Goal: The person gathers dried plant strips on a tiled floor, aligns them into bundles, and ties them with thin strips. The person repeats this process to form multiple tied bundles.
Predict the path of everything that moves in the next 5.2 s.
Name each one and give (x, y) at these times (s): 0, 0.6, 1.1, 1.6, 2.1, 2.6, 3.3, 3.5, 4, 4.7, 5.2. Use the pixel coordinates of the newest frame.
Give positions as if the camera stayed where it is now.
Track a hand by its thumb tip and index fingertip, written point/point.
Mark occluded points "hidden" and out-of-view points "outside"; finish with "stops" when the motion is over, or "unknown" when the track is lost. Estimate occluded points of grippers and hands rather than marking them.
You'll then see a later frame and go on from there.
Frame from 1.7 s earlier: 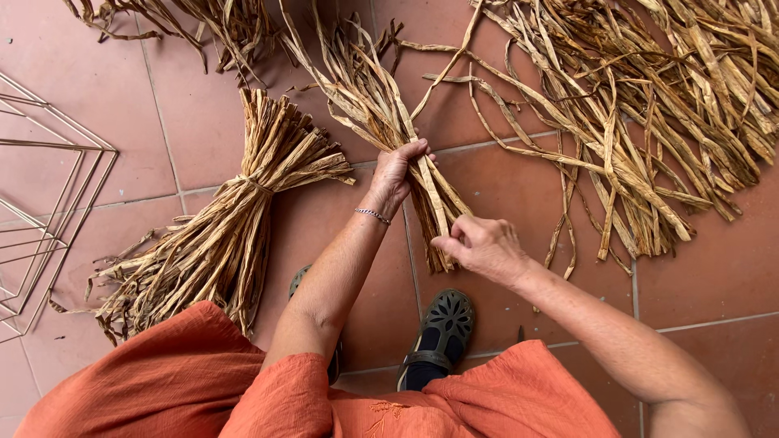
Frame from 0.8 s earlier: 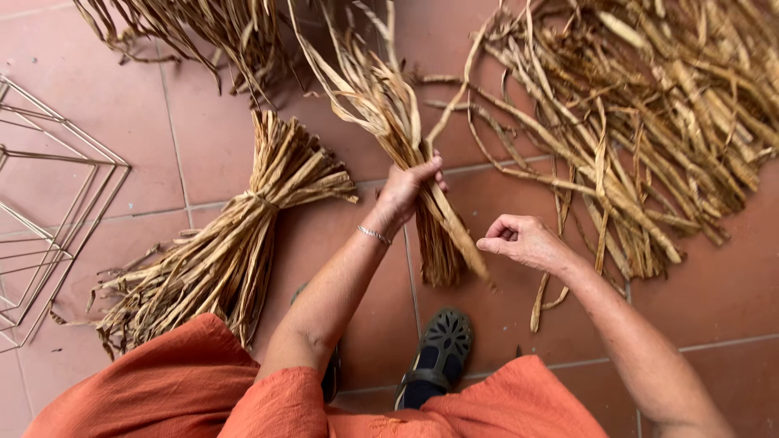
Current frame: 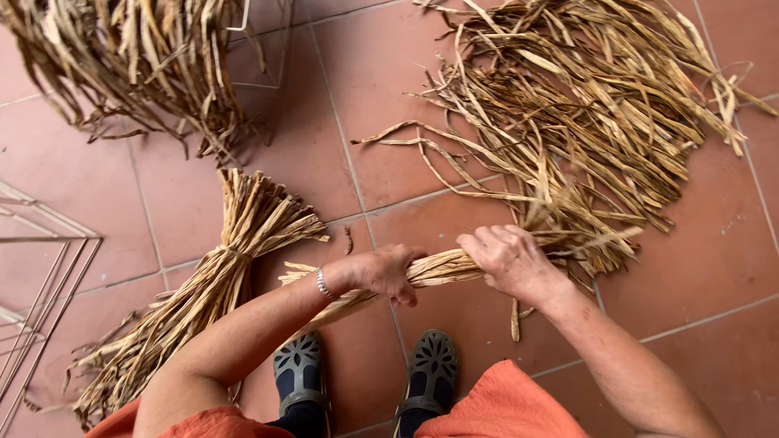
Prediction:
bundle of dried plant strips: (448, 265) (441, 290) (474, 295) (523, 294) (531, 295) (422, 306) stops
bundle of dried plant strips: hidden hidden (544, 181) (544, 181) (540, 191) (558, 165) (523, 205) (485, 214) (363, 83) (381, 90) (468, 73)
left hand: (412, 299)/(423, 274) (407, 284)/(418, 271) (434, 295)/(437, 283) (469, 296)/(485, 278) (465, 302)/(496, 274) (470, 317)/(488, 270) (482, 258)/(481, 249) (492, 216)/(500, 209) (439, 90)/(441, 70) (439, 153)/(439, 102) (433, 163)/(429, 68)
right hand: (493, 257)/(467, 239) (490, 349)/(485, 318) (572, 270)/(583, 256) (530, 226)/(569, 171) (537, 220)/(543, 208) (566, 192)/(569, 175) (531, 231)/(533, 212) (518, 229)/(515, 209) (438, 204)/(439, 170) (392, 186)/(406, 156) (426, 120)/(431, 104)

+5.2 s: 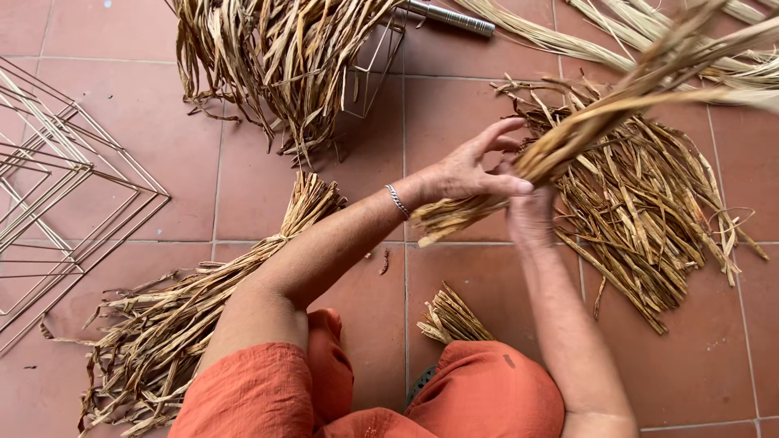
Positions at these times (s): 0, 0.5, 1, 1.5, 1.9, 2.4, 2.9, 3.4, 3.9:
bundle of dried plant strips: (572, 134) (584, 177) (593, 174) (575, 160) (579, 168) (588, 332) (533, 364) (531, 354) hidden
left hand: (519, 192)/(519, 126) (474, 194)/(484, 200) (484, 191)/(496, 195) (499, 208)/(511, 185) (505, 240)/(514, 219) (506, 288)/(511, 278) (481, 329)/(494, 318) (480, 328)/(494, 314) (475, 320)/(496, 302)
right hand: (507, 162)/(512, 152) (626, 132)/(613, 141) (631, 136)/(620, 140) (577, 134)/(579, 133) (598, 135)/(597, 137) (738, 380)/(720, 379) (622, 435)/outside outside (568, 254)/(611, 220)

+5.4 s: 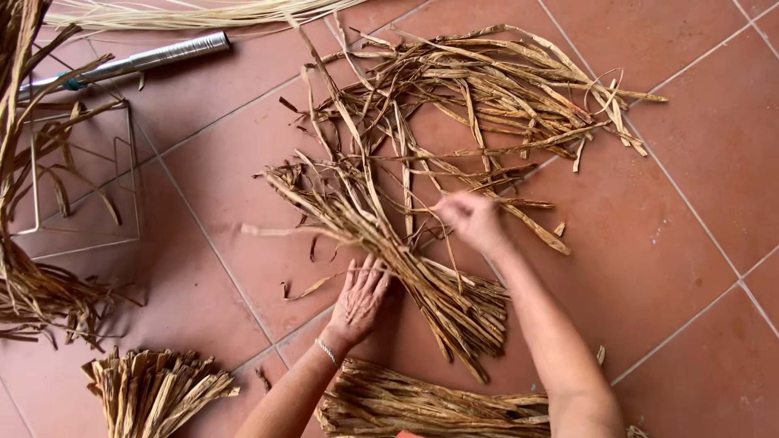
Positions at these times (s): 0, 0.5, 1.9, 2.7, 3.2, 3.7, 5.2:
bundle of dried plant strips: hidden hidden hidden hidden (314, 306) (325, 312) (347, 317)
loose pile of dried plant strips: (469, 122) (457, 58) (395, 143) outside outside stops
left hand: (388, 297)/(387, 266) (392, 275)/(384, 253) (392, 280)/(382, 257) (349, 298)/(319, 292) (324, 314)/(324, 312) (333, 322)/(325, 302) (351, 325)/(360, 316)
right hand: (441, 210)/(440, 202) (486, 113)/(532, 50) (477, 164)/(482, 160) (374, 264)/(369, 240) (389, 295)/(384, 287) (383, 350)/(379, 319) (400, 326)/(394, 313)

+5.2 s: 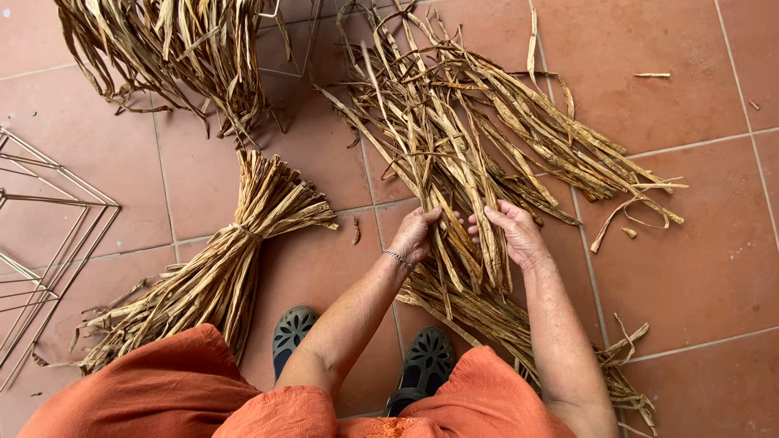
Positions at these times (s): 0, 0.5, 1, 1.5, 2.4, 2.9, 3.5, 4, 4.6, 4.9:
bundle of dried plant strips: (438, 195) (433, 190) (432, 187) (431, 204) (345, 105) (411, 179) (423, 189) stops
left hand: (435, 205)/(444, 203) (437, 204)/(442, 205) (452, 204)/(453, 203) (444, 194)/(443, 202) (360, 69)/(371, 64) (430, 172)/(430, 166) (453, 214)/(455, 188) (459, 213)/(459, 194) (460, 212)/(459, 201) (460, 211)/(464, 203)
right hand: (486, 210)/(480, 204) (512, 184)/(519, 173) (460, 236)/(455, 225) (456, 219)/(472, 180) (451, 207)/(456, 187) (551, 241)/(502, 221) (538, 248)/(510, 216) (550, 238)/(523, 203) (470, 254)/(484, 245) (482, 247)/(486, 249)

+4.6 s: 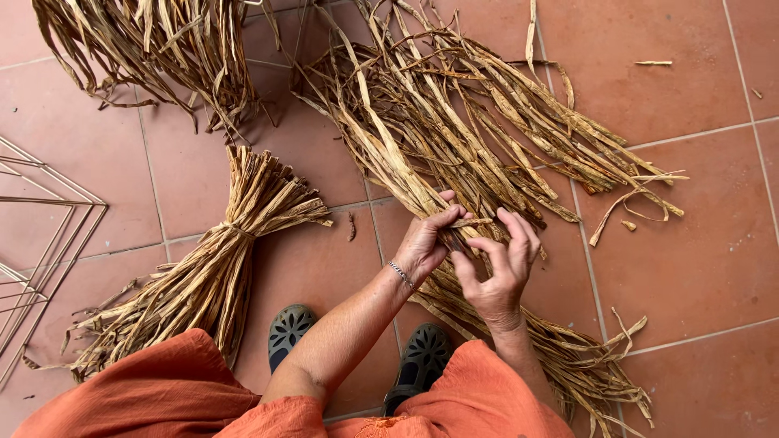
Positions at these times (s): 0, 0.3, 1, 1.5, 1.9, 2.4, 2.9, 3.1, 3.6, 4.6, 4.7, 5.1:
bundle of dried plant strips: (529, 335) (529, 335) (529, 335) (529, 335) (529, 335) (529, 335) (529, 335) (529, 335) (529, 335) (529, 335) (529, 335) (542, 259)
bundle of dried plant strips: (408, 183) (408, 182) (409, 185) (414, 179) (415, 189) (416, 193) (429, 198) (461, 189) (555, 273) (507, 308) hidden hidden
left hand: (452, 205)/(451, 193) (452, 205)/(456, 195) (450, 200)/(456, 198) (444, 198)/(460, 205) (450, 199)/(452, 197) (457, 220)/(461, 217) (475, 278)/(476, 278) (475, 307)/(477, 304) (441, 293)/(436, 274) (436, 318)/(460, 267) (442, 295)/(452, 248) (421, 246)/(419, 233)
right hand: (462, 250)/(477, 241) (475, 242)/(478, 244) (457, 256)/(453, 250) (456, 240)/(466, 240) (499, 258)/(500, 252) (509, 247)/(486, 217) (467, 221)/(423, 216) (453, 189)/(444, 179) (725, 243)/(700, 240) (554, 363)/(599, 343) (484, 348)/(521, 305) (459, 312)/(471, 291)

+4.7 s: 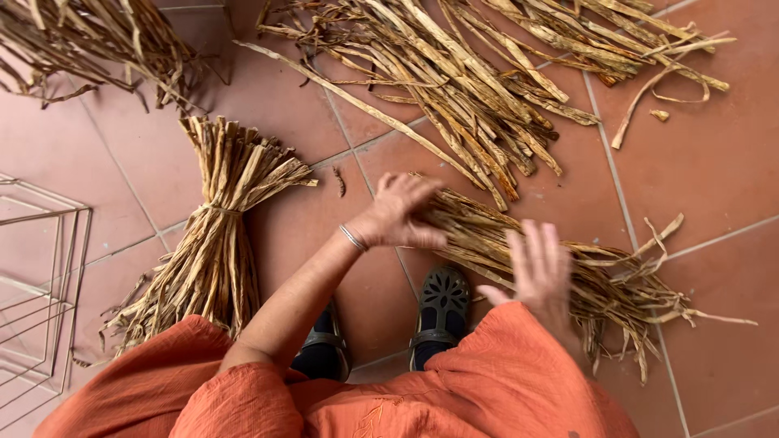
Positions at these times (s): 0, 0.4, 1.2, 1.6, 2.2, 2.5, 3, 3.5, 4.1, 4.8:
bundle of dried plant strips: (517, 253) (515, 250) (510, 235) (506, 243) (513, 258) stops
bunch of dried plant strips: (450, 85) (450, 85) (450, 85) (450, 85) (450, 85) (450, 85) (425, 71) (415, 68) (397, 71) outside
left hand: (436, 238)/(442, 181) (405, 184)/(404, 168) (409, 194)/(410, 179) (388, 184)/(396, 168) (413, 164)/(418, 149) (411, 153)/(423, 135) (432, 144)/(459, 114) (426, 150)/(444, 129) (430, 152)/(440, 138) outside
right hand: (490, 286)/(528, 235) (460, 250)/(472, 225) (466, 194)/(471, 195) (436, 213)/(446, 189) (450, 232)/(463, 202) (493, 201)/(503, 196) (489, 188)/(501, 172) (502, 196)/(514, 183) (476, 146)/(470, 133) (503, 89)/(509, 70)

